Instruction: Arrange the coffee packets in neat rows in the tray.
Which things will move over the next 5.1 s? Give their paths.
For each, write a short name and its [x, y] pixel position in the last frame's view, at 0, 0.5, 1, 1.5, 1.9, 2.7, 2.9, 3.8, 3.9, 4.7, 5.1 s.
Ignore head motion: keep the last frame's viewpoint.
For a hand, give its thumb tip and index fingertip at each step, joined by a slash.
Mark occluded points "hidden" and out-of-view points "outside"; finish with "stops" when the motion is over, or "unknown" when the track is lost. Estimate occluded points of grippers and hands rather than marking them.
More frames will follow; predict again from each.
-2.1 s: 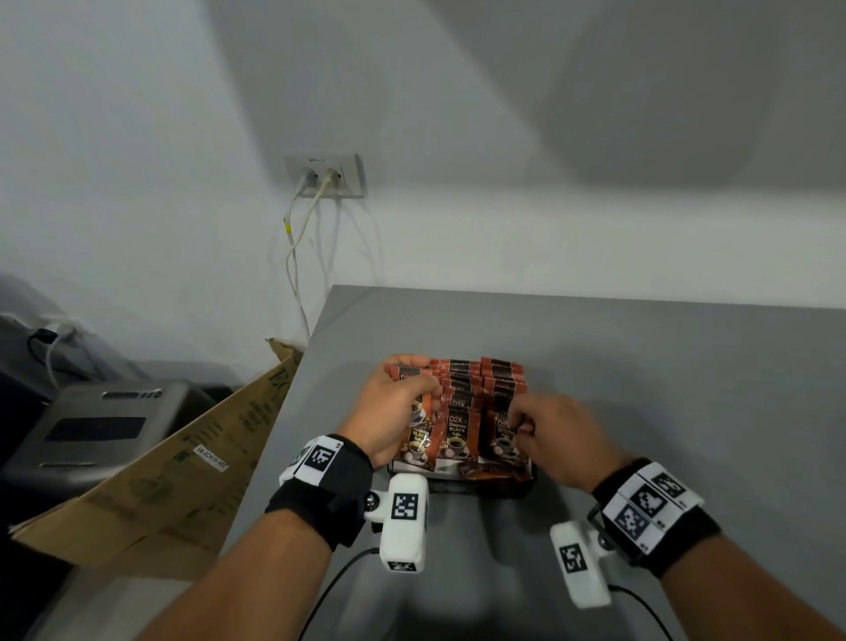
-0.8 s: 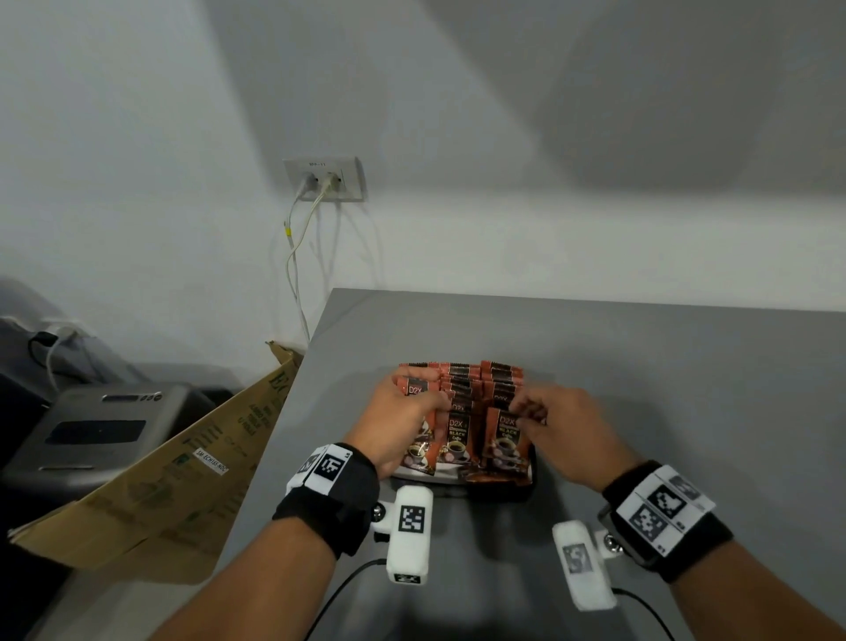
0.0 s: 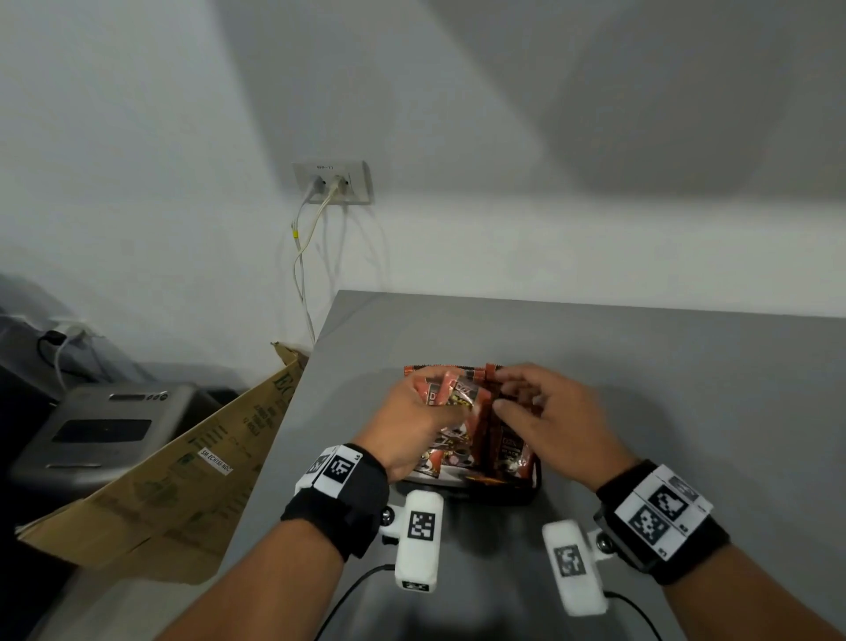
orange and black coffee packet: [465, 406] [464, 435] [457, 438] [462, 449] hidden hidden hidden hidden hidden hidden hidden
orange and black coffee packet: hidden hidden hidden [429, 394] [431, 441] [424, 453] [424, 453] [424, 453] [424, 453] hidden hidden
orange and black coffee packet: hidden hidden hidden [403, 385] [365, 383] [427, 399] [474, 405] [465, 437] [463, 440] hidden hidden
orange and black coffee packet: hidden hidden hidden hidden hidden hidden hidden hidden hidden [484, 473] [498, 415]
left hand: [471, 416]/[474, 386] [410, 399]/[408, 375] [415, 405]/[420, 383] [446, 412]/[442, 383] [391, 390]/[388, 370] [438, 424]/[435, 387] [426, 410]/[421, 389] [421, 417]/[423, 408] [426, 417]/[427, 408] [425, 436]/[430, 425] [483, 407]/[483, 388]
right hand: [497, 403]/[493, 382] [476, 418]/[463, 411] [478, 422]/[461, 424] [452, 383]/[443, 371] [452, 418]/[437, 423] [440, 391]/[429, 374] [490, 390]/[478, 384] [489, 426]/[476, 431] [483, 428]/[469, 435] [498, 474]/[494, 478] [506, 402]/[504, 414]

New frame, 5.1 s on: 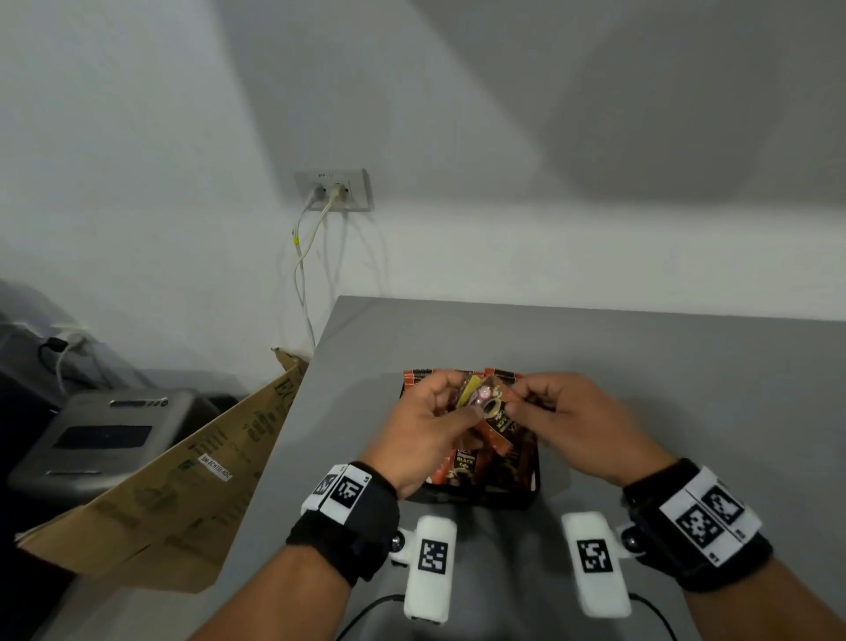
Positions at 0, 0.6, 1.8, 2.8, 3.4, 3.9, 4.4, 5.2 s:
orange and black coffee packet: [496, 416] [516, 389] [451, 426] [507, 416] [508, 458] [513, 463] stops
orange and black coffee packet: [468, 394] [445, 359] [465, 390] [413, 403] [419, 411] [449, 415] [475, 454] [464, 462]
left hand: [482, 409]/[482, 390] [445, 381]/[447, 367] [466, 408]/[478, 370] [440, 406]/[435, 382] [440, 417]/[442, 395] [461, 428]/[461, 403] [411, 423]/[415, 408] [426, 438]/[451, 403]
right hand: [504, 404]/[502, 416] [536, 384]/[523, 381] [464, 419]/[452, 374] [536, 404]/[516, 403] [518, 440]/[503, 440] [500, 413]/[489, 392] [485, 435]/[473, 429] [493, 438]/[490, 399]

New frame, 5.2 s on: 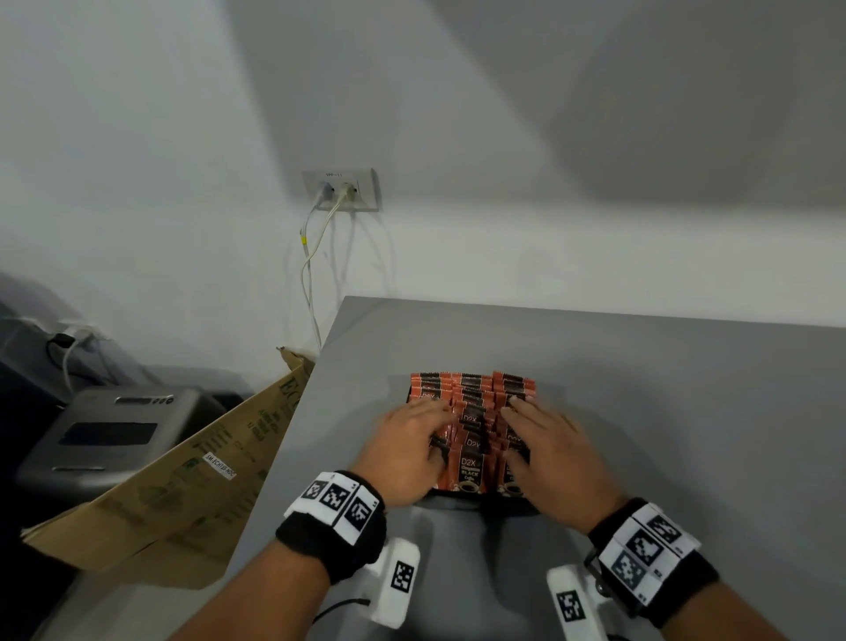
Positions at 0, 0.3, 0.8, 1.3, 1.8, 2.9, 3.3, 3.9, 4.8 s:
left hand: [434, 444]/[459, 408] [440, 451]/[460, 433] [444, 449]/[457, 421] [453, 454]/[471, 423] [461, 424]/[462, 377] [415, 423]/[412, 410] [422, 424]/[427, 404] [441, 443]/[453, 427] [418, 444]/[434, 418]
right hand: [502, 445]/[499, 404] [508, 466]/[499, 437] [503, 466]/[494, 449] [507, 462]/[499, 456] [497, 429]/[503, 393] [540, 427]/[542, 413] [551, 435]/[547, 427] [526, 463]/[511, 457] [561, 447]/[541, 452]

